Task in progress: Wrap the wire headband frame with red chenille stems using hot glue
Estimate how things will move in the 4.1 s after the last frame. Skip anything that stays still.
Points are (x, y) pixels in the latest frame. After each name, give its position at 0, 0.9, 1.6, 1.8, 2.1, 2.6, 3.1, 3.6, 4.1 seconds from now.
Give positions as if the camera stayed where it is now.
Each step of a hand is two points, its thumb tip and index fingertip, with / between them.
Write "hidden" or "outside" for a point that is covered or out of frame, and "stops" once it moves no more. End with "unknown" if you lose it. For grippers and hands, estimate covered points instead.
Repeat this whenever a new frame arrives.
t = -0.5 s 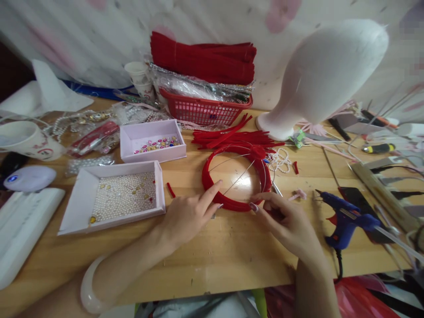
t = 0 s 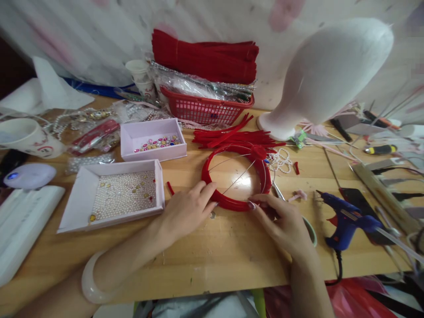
long red chenille stem: (262, 206) (305, 233) (302, 235) (301, 233) (305, 232) (309, 235) (308, 237) (310, 241) (312, 239)
left hand: (211, 202)/(214, 188) (209, 202)/(214, 189) (211, 203)/(216, 189) (209, 202)/(215, 188) (209, 200)/(215, 181) (207, 195)/(214, 188) (206, 196)/(210, 190) (208, 198)/(212, 189) (209, 201)/(221, 196)
right hand: (251, 205)/(249, 203) (248, 213)/(235, 209) (251, 212)/(233, 207) (250, 215)/(232, 207) (250, 214)/(232, 206) (250, 215)/(232, 205) (250, 213)/(238, 206) stops

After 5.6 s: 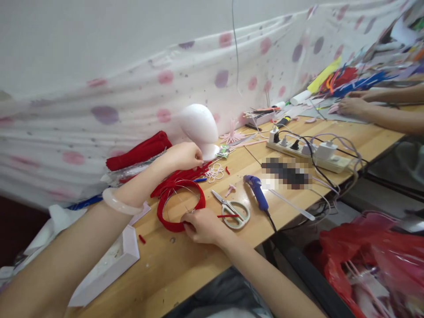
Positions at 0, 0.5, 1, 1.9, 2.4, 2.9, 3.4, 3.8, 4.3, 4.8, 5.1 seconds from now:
long red chenille stem: (227, 216) (227, 217) (227, 217) (222, 217) (209, 213) (202, 211) stops
left hand: (202, 166)/(197, 169) (222, 140)/(220, 142) (214, 136)/(212, 134) (161, 236)/(167, 230) (164, 235)/(170, 216) (159, 236)/(173, 222) (161, 232)/(171, 221) (166, 235)/(171, 226) (165, 235)/(170, 227) (165, 235)/(169, 227) (160, 231)/(166, 219)
right hand: (187, 227)/(184, 227) (187, 228)/(186, 228) (187, 228)/(187, 229) (189, 222)/(181, 225) (188, 222)/(176, 222) (188, 221)/(174, 220) (186, 220)/(177, 220) (184, 220)/(177, 221) (188, 219)/(177, 217) (189, 219)/(176, 219) (189, 220)/(174, 220)

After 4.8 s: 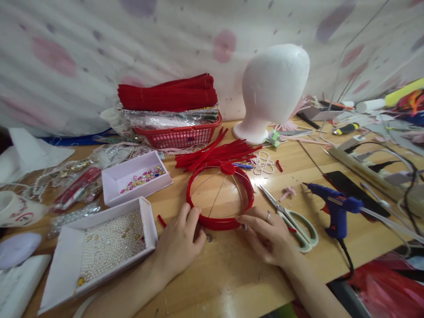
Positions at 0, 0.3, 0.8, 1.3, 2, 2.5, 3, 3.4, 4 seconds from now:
left hand: (196, 226)/(201, 217) (196, 224)/(205, 209) (196, 224)/(207, 213) (192, 226)/(196, 218) (196, 222)/(201, 210) (194, 220)/(202, 211) (194, 221)/(201, 212) (193, 221)/(201, 212) (193, 220)/(198, 205)
right hand: (248, 225)/(233, 221) (248, 227)/(228, 222) (250, 229)/(231, 223) (249, 228)/(231, 223) (247, 229)/(230, 224) (247, 230)/(230, 225) (247, 231)/(229, 225) (247, 231)/(230, 225) (250, 234)/(233, 230)

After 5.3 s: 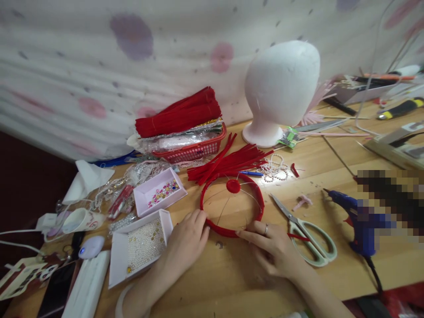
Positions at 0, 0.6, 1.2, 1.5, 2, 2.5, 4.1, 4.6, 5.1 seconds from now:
red-wrapped wire headband frame: (232, 204) (231, 204) (230, 205) (231, 211) (229, 216) (226, 218) (227, 218) (227, 217) (230, 216)
blue hot glue gun: (361, 217) (361, 217) (362, 215) (368, 217) (297, 309) (276, 297) (278, 293) (405, 230) (374, 225)
long red chenille stem: (297, 237) (309, 247) (276, 243) (270, 240) (256, 269) (240, 257) (247, 262) (259, 274) (264, 271)
left hand: (202, 225)/(208, 222) (240, 244)/(239, 229) (235, 241)/(238, 237) (221, 242)/(227, 242) (221, 247)/(226, 246) stops
right hand: (254, 241)/(235, 235) (257, 239)/(248, 234) (344, 225)/(359, 232) (340, 216)/(345, 222) (282, 295)/(285, 299) (265, 288)/(271, 296) (266, 284)/(264, 282) (372, 225)/(367, 227) (377, 269)/(400, 300)

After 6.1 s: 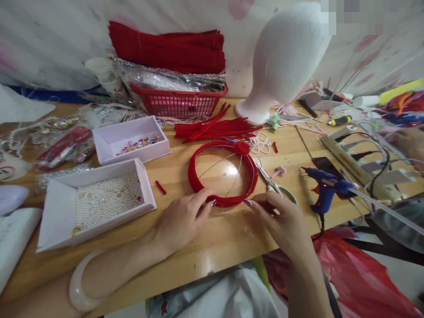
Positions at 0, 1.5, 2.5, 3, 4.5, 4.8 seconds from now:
red-wrapped wire headband frame: (223, 173) (223, 172) (224, 173) (227, 175) (231, 181) (233, 182)
left hand: (208, 204)/(215, 197) (207, 214)/(220, 196) (207, 205)/(209, 183) (191, 176)/(192, 174) (191, 171)/(176, 171) (182, 183)/(146, 160)
right hand: (248, 200)/(250, 207) (251, 196)/(249, 197) (245, 199)/(244, 201) (246, 200)/(244, 202) (248, 203)/(244, 204) (249, 204)/(246, 206)

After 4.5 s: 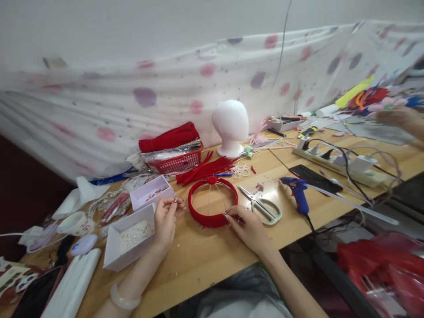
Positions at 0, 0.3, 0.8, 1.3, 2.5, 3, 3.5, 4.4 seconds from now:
left hand: (179, 198)/(174, 202) (167, 198)/(154, 194) (166, 197)/(165, 193) (172, 191)/(173, 199) (180, 180)/(185, 187) (185, 196)/(195, 188) unknown
right hand: (229, 215)/(227, 216) (229, 215)/(228, 217) (228, 215)/(228, 217) (229, 215)/(229, 217) (228, 215)/(228, 217) (229, 215)/(230, 221) (227, 216)/(229, 222) (224, 219)/(223, 224)

